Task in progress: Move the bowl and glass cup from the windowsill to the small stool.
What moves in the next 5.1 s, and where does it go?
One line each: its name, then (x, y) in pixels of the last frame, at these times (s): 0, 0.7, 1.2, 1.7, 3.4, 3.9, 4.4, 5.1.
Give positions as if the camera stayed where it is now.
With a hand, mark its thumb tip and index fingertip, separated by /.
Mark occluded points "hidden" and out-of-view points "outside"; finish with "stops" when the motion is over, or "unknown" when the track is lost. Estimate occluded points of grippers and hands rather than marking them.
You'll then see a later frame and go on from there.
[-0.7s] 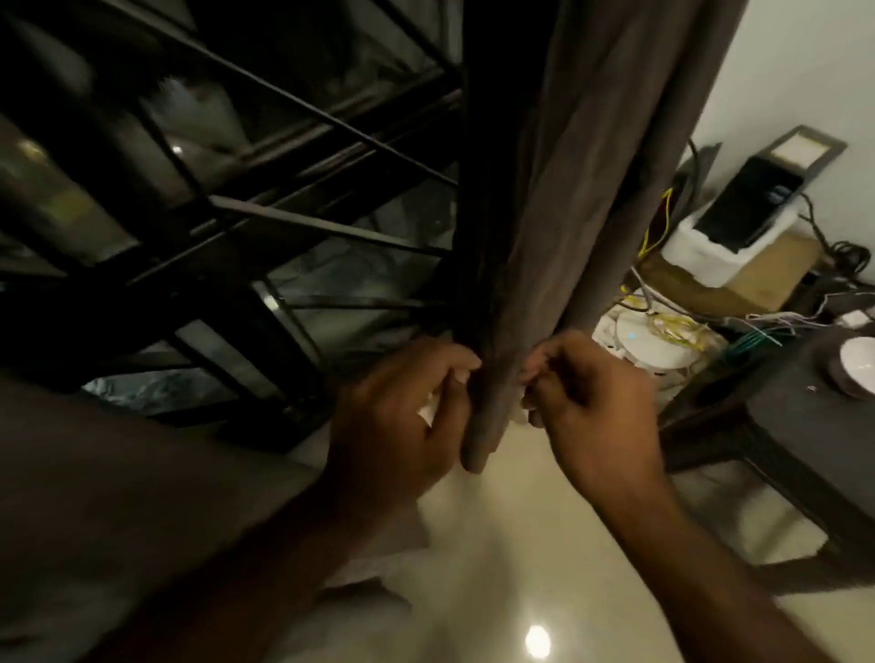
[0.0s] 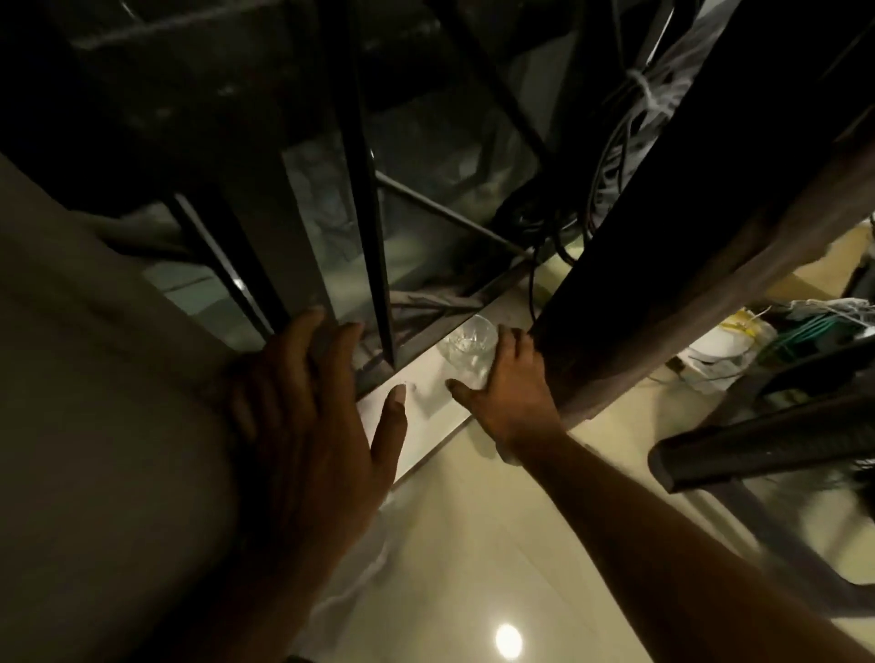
clear glass cup: (469, 346) (473, 358) outside outside outside stops
clear glass cup: hidden hidden hidden hidden hidden hidden (81, 637) (231, 517)
curtain with gray lining: (103, 437) (276, 446) hidden hidden hidden outside (479, 412) (460, 476)
left hand: (395, 387)/(346, 327) (425, 380)/(391, 345) (805, 363)/(737, 333) outside outside unknown
right hand: (445, 382)/(500, 325) (445, 384)/(478, 343) outside outside outside unknown

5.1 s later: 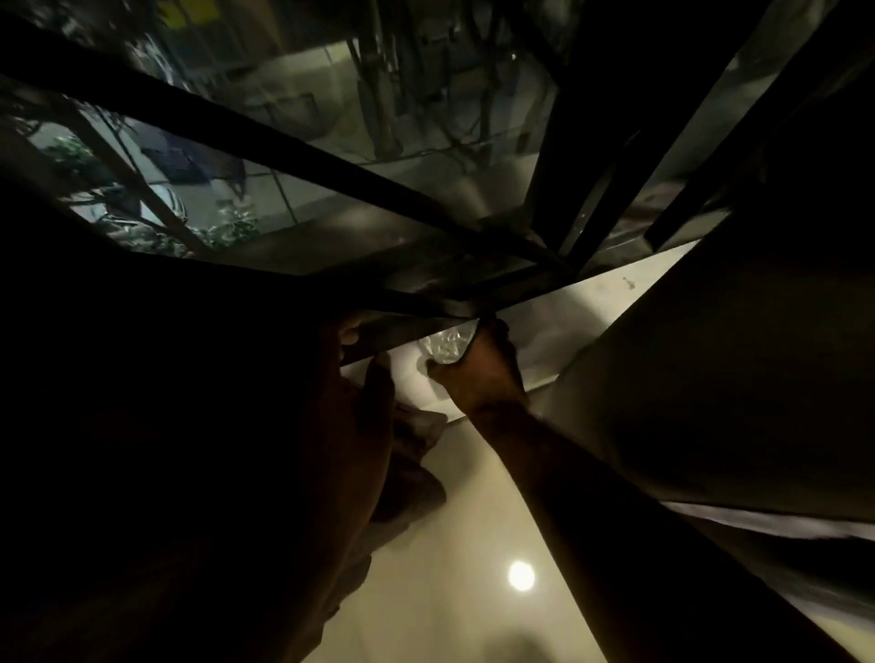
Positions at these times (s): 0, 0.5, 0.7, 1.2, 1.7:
clear glass cup: (447, 342) (532, 358) (621, 370) hidden hidden
curtain with gray lining: (745, 369) outside outside hidden hidden
dark brown curtain panel: (150, 437) (71, 409) outside hidden hidden
left hand: (387, 342)/(349, 326) (451, 347)/(412, 296) (538, 307)/(497, 245) unknown
right hand: (419, 362)/(480, 317) (490, 392)/(549, 330) (570, 425)/(616, 314) unknown

